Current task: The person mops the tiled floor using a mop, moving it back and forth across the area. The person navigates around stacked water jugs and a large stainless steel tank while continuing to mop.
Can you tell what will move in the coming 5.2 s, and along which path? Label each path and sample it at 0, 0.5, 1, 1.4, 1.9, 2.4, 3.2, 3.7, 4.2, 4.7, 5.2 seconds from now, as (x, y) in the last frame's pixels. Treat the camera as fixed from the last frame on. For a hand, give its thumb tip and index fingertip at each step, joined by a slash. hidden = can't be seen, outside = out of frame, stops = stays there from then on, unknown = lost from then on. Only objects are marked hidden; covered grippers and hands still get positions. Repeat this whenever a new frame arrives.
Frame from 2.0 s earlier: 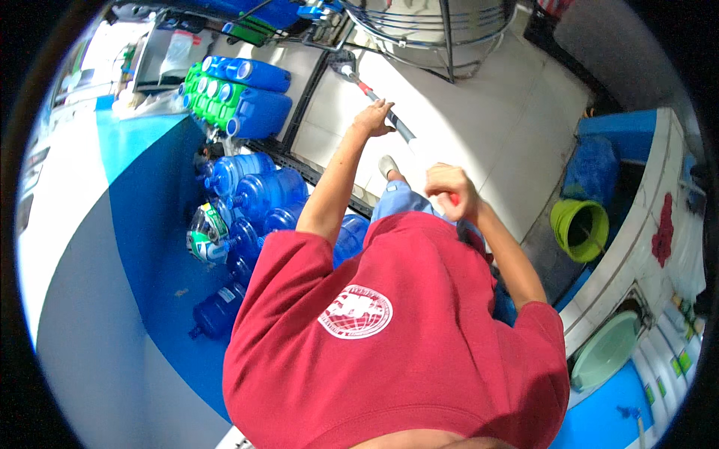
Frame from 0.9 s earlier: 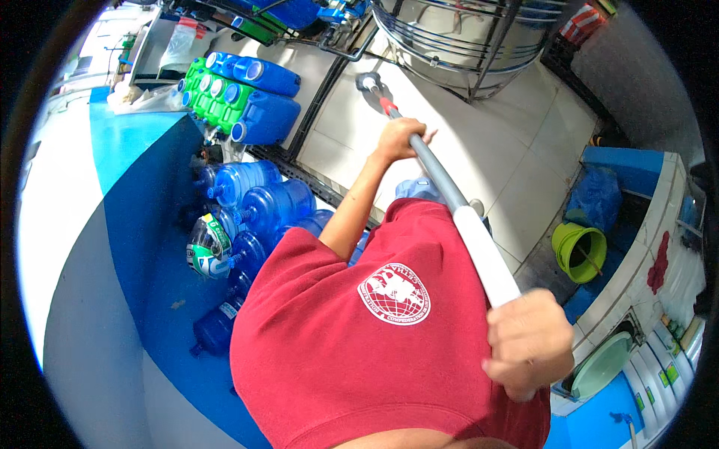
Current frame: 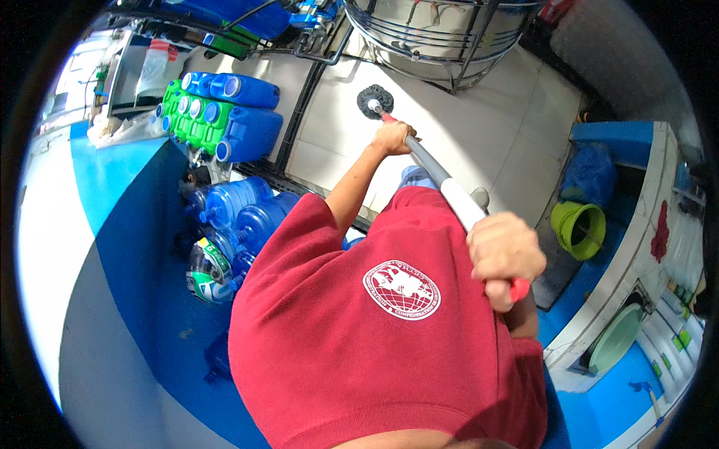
mop with grey, white and red handle: (416, 148) (498, 215) (514, 216) (554, 273) (555, 287) (448, 215) (390, 209) (449, 276) (434, 206) (502, 261) (505, 235)
left hand: (417, 140)/(410, 140) (469, 164)/(460, 165) (488, 195)/(490, 184) (519, 222)/(519, 210) (537, 275)/(537, 267) (423, 204)/(413, 185) (387, 187)/(374, 171) (447, 235)/(433, 235) (425, 185)/(411, 168) (473, 202)/(464, 209) (486, 197)/(472, 201)
right hand: (478, 287)/(480, 281) (562, 388)/(559, 385) (557, 290)/(554, 289) (642, 413)/(646, 410) (661, 397)/(664, 392) (584, 279)/(587, 270) (459, 294)/(454, 291) (514, 436)/(517, 431) (488, 306)/(483, 305) (550, 384)/(545, 387) (553, 360)/(542, 364)

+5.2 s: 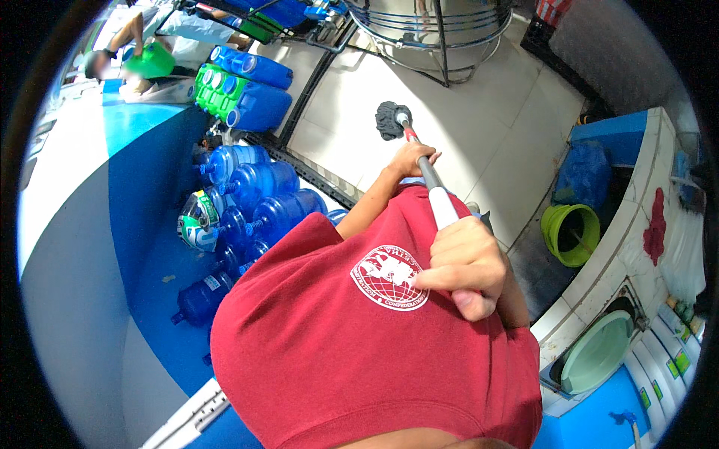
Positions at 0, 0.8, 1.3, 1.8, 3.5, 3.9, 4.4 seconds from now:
mop with grey, white and red handle: (427, 168) (381, 87) (401, 102) (357, 70) (379, 54) (414, 80) (533, 182)
left hand: (438, 157)/(425, 161) (409, 106)/(400, 105) (427, 127)/(421, 125) (371, 84)/(368, 67) (397, 82)/(388, 65) (420, 92)/(420, 87) (505, 181)/(506, 175)
right hand: (453, 291)/(425, 281) (452, 116)/(428, 112) (437, 137)/(433, 157) (364, 95)/(347, 92) (429, 76)/(416, 80) (466, 97)/(451, 102) (643, 269)/(618, 262)

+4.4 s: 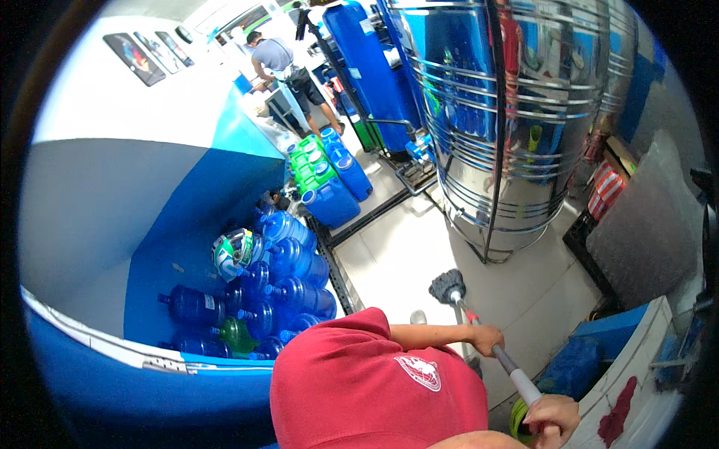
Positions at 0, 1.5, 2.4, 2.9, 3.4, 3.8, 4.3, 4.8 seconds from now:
mop with grey, white and red handle: (501, 356) (420, 243) (410, 237) (428, 327) (435, 361) (435, 273) (403, 270) (403, 249)
left hand: (488, 355)/(491, 350) (447, 256)/(449, 252) (438, 248)/(435, 241) (451, 338)/(449, 332) (460, 357)/(443, 358) (443, 299)/(447, 277) (430, 273)/(423, 273) (421, 255)/(416, 253)
right hand: (551, 423)/(532, 417) (405, 211)/(390, 216) (407, 253)/(402, 260) (426, 377)/(409, 372) (417, 431)/(416, 422) (445, 314)/(438, 312) (379, 305)/(371, 299) (386, 299)/(379, 292)

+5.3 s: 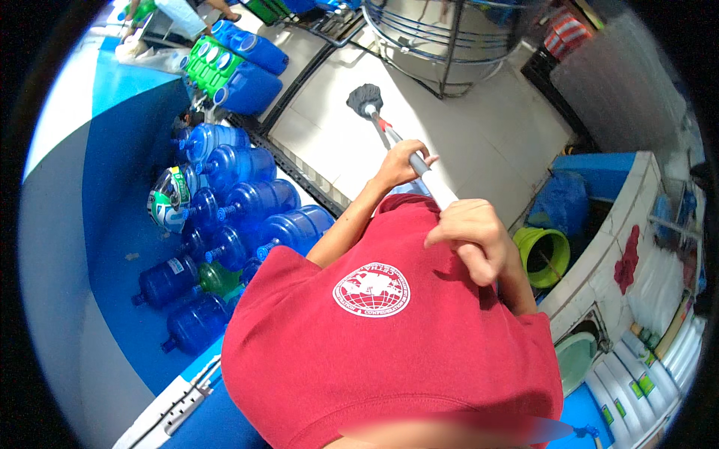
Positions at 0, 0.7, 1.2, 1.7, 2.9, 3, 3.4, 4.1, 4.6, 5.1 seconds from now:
mop with grey, white and red handle: (417, 163) (546, 306) (500, 240) (402, 182) (395, 109) (396, 112) (458, 189) (517, 198) (597, 178) (634, 215)
left hand: (435, 161)/(425, 158) (530, 291)/(528, 285) (476, 230)/(477, 222) (384, 178)/(373, 160) (389, 112)/(394, 99) (392, 114)/(395, 103) (465, 196)/(466, 191) (500, 193)/(506, 189) (567, 174)/(577, 166) (608, 213)/(605, 205)
right hand: (464, 261)/(438, 249) (549, 415)/(551, 414) (573, 307)/(561, 303) (487, 225)/(470, 227) (430, 184)/(425, 176) (442, 201)/(438, 189) (512, 395)/(486, 378) (499, 321)/(509, 311) (631, 249)/(623, 225) (670, 281)/(664, 265)

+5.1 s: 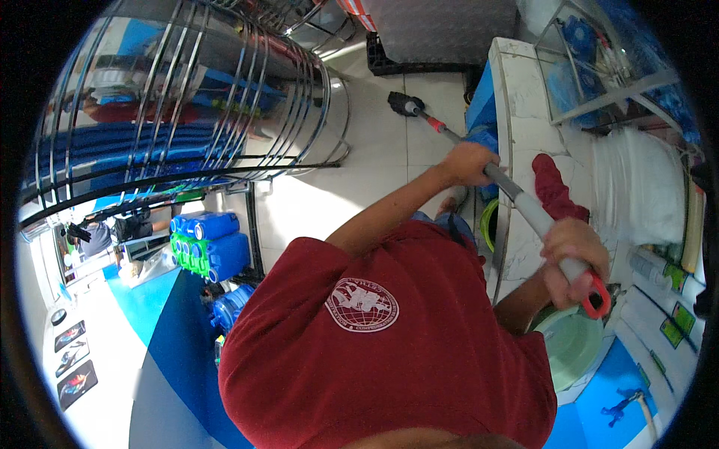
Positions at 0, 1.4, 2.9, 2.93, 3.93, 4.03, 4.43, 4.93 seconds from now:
mop with grey, white and red handle: (495, 174) (369, 192) (349, 272) (348, 276) (361, 263) (361, 240) (360, 298) (355, 382)
left hand: (493, 175)/(485, 168) (378, 163)/(377, 156) (360, 244)/(363, 240) (358, 246)/(362, 243) (372, 233)/(376, 229) (377, 196)/(382, 193) (377, 255)/(385, 258) (361, 347)/(368, 348)
right hand: (571, 264)/(556, 236) (351, 291)/(350, 287) (324, 386)/(330, 378) (321, 389)/(328, 382) (334, 369)/(325, 369) (316, 332)/(314, 333) (304, 397)/(311, 394) outside/(263, 446)

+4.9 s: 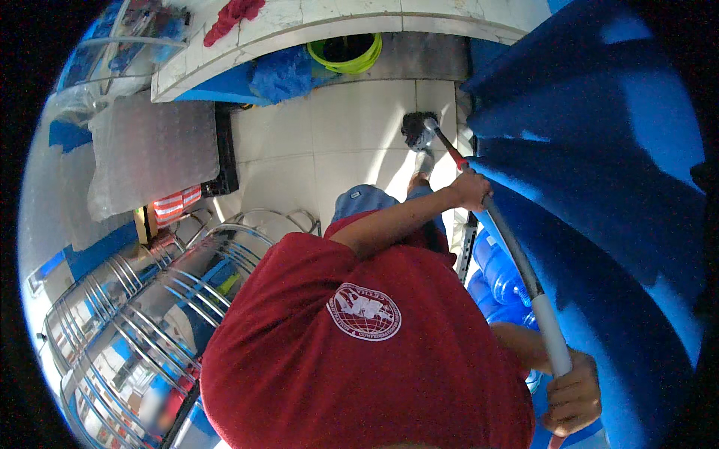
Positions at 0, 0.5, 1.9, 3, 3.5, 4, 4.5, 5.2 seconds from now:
mop with grey, white and red handle: (492, 210) (344, 136) (249, 145) (445, 127) (403, 111) (270, 155) (217, 159) (207, 107)
left hand: (478, 208)/(482, 198) (328, 142)/(320, 130) (278, 150)/(271, 140) (465, 135)/(454, 130) (416, 130)/(411, 125) (295, 151)/(282, 149) (246, 147)/(236, 146) (254, 100)/(256, 104)
right hand: (533, 440)/(537, 415) (426, 140)/(423, 153) (214, 192)/(203, 193) (337, 284)/(316, 248) (458, 339)/(430, 274) (282, 242)/(269, 240) (215, 202)/(209, 203) (125, 26)/(126, 49)

